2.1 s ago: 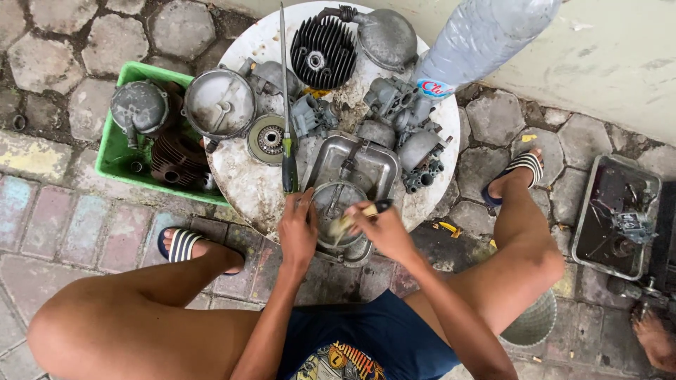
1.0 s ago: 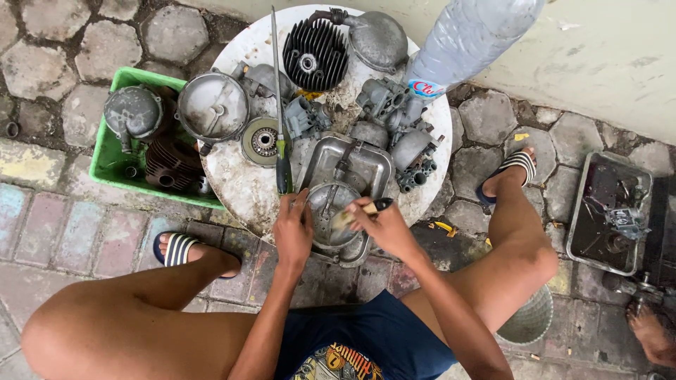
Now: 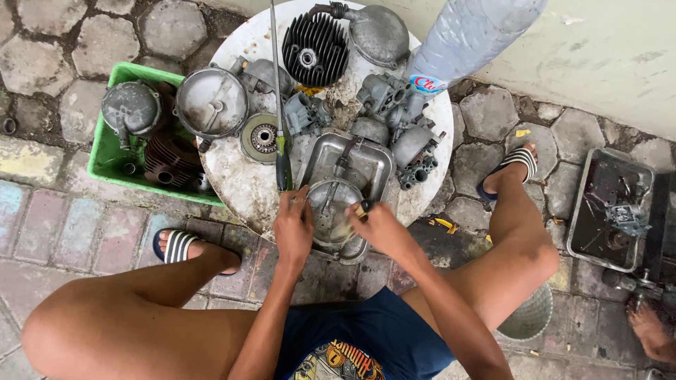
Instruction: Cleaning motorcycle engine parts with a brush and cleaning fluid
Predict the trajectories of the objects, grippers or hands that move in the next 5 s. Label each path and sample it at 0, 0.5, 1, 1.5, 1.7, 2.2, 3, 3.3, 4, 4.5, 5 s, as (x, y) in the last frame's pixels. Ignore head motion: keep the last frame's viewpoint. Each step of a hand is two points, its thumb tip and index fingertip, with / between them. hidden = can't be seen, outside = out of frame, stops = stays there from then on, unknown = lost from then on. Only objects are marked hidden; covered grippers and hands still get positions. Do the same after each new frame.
small paintbrush with black-tipped wooden handle: (354, 217) (366, 205) (364, 210) (354, 219) (359, 214) (360, 216) (361, 215) (364, 208) (367, 202) (356, 212) (365, 205)
left hand: (305, 202)/(308, 188) (306, 202)/(308, 188) (305, 202)/(308, 187) (307, 201)/(310, 187) (308, 201)/(311, 188) (305, 187)/(306, 189) (303, 207)/(296, 204) (307, 204)/(299, 204) (310, 205)/(300, 202) (305, 201)/(298, 203) (298, 199)/(296, 206)
right hand: (349, 217)/(345, 218) (355, 211)/(353, 213) (355, 208)/(351, 214) (346, 214)/(343, 219) (354, 217)/(351, 222) (354, 218)/(350, 222) (354, 214)/(350, 218) (360, 207)/(357, 209) (357, 202)/(353, 204) (350, 207)/(346, 211) (351, 204)/(348, 209)

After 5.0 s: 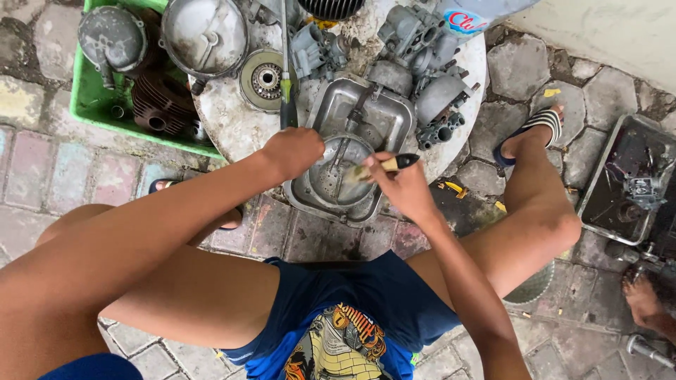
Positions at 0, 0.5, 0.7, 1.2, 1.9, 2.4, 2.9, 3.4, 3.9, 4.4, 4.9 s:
small paintbrush with black-tipped wooden handle: (382, 167) (374, 171) (373, 172) (380, 168) (372, 166) (367, 170) (345, 193) (347, 184) (356, 175) (354, 173) (364, 173)
right hand: (366, 165)/(362, 170) (368, 172)/(363, 177) (365, 171)/(362, 172) (365, 167)/(362, 172) (359, 165)/(352, 158) (349, 173)/(340, 162) (337, 192)/(322, 178) (336, 189)/(320, 178) (342, 179)/(337, 172) (340, 178)/(338, 178) (343, 167)/(335, 159)

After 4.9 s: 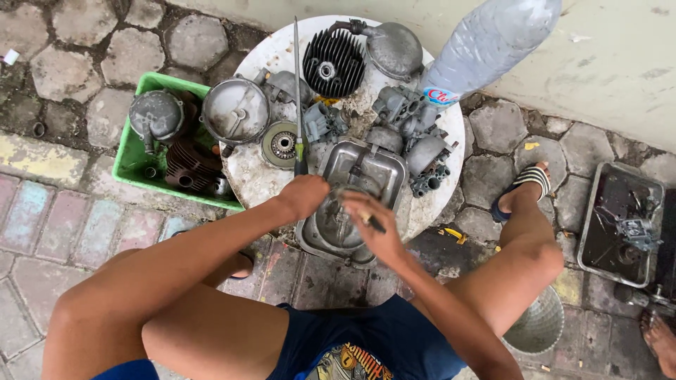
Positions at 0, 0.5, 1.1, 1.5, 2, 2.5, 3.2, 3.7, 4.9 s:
small paintbrush with black-tipped wooden handle: (363, 215) (360, 215) (351, 223) (354, 222) (356, 215) (355, 217) (358, 217) (356, 219) (370, 214)
right hand: (345, 211)/(339, 205) (344, 212)/(334, 205) (338, 217)/(328, 214) (337, 222)/(330, 215) (344, 219)/(339, 217) (339, 213)/(332, 216) (343, 218)/(337, 218) (339, 216)/(331, 214) (364, 214)/(359, 217)

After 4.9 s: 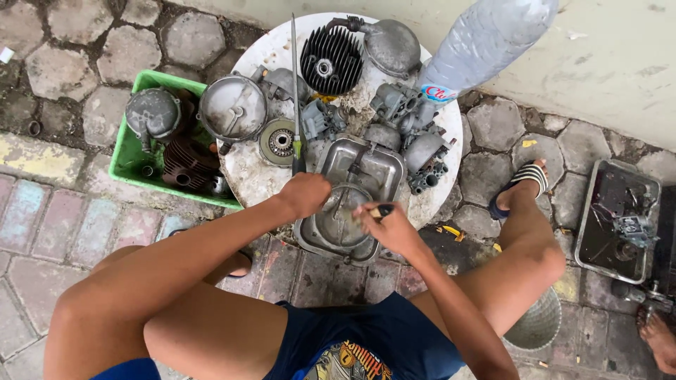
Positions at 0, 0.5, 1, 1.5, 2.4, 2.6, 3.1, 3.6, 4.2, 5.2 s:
small paintbrush with black-tipped wooden handle: (370, 212) (382, 213) (366, 226) (376, 214) (377, 214) (376, 212) (366, 222) (372, 215) stops
left hand: (317, 201)/(312, 204) (320, 199)/(312, 205) (323, 200)/(315, 203) (321, 198)/(315, 201) (319, 201)/(313, 203) (320, 201)/(313, 203) (320, 201)/(314, 203) (329, 199)/(317, 199) (322, 196)/(318, 197) (327, 186)/(328, 180)
right hand: (364, 212)/(359, 215) (369, 211)/(363, 216) (359, 226)/(358, 239) (362, 213)/(359, 219) (361, 214)/(357, 215) (360, 214)/(360, 217) (358, 221)/(355, 230) (361, 215)/(360, 228) (365, 211)/(365, 223) (361, 215)/(359, 222)

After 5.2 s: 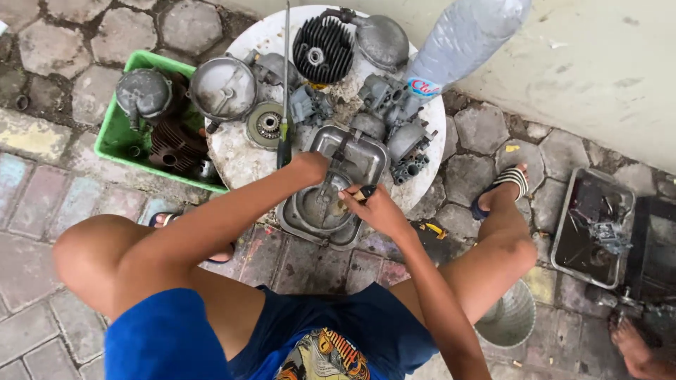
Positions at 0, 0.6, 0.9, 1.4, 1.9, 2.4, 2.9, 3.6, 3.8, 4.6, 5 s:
small paintbrush with black-tipped wooden handle: (356, 196) (355, 192) (347, 196) (348, 196) (346, 207) (352, 196) (345, 200) (336, 206) (350, 193) (337, 204) (347, 198)
left hand: (315, 175)/(316, 170) (314, 190)/(303, 187) (310, 186)/(304, 183) (307, 185)/(307, 186) (300, 210)/(297, 192) (312, 222)/(299, 190) (305, 217)/(299, 193) stops
right hand: (343, 194)/(341, 201) (343, 188)/(335, 187) (332, 193)/(326, 191) (333, 195)/(325, 189) (333, 203)/(326, 201) (344, 192)/(337, 188) (328, 196)/(321, 189) (325, 206)/(318, 198) (331, 193)/(323, 184) (323, 202)/(318, 197) (330, 195)/(321, 185)

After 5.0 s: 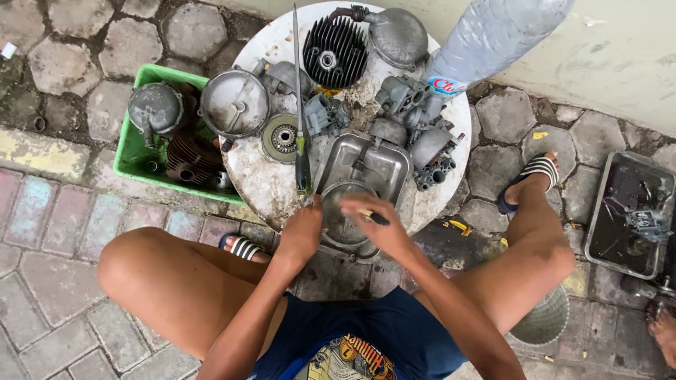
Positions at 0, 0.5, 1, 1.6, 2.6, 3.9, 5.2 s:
small paintbrush with black-tipped wooden handle: (367, 214) (366, 205) (370, 206) (365, 218) (367, 206) (359, 230) (371, 208)
right hand: (349, 212)/(339, 202) (355, 215)/(347, 196) (371, 213)/(357, 203) (361, 216)/(345, 206) (364, 215)/(352, 204) (354, 228)/(349, 236) (365, 213)/(354, 203)

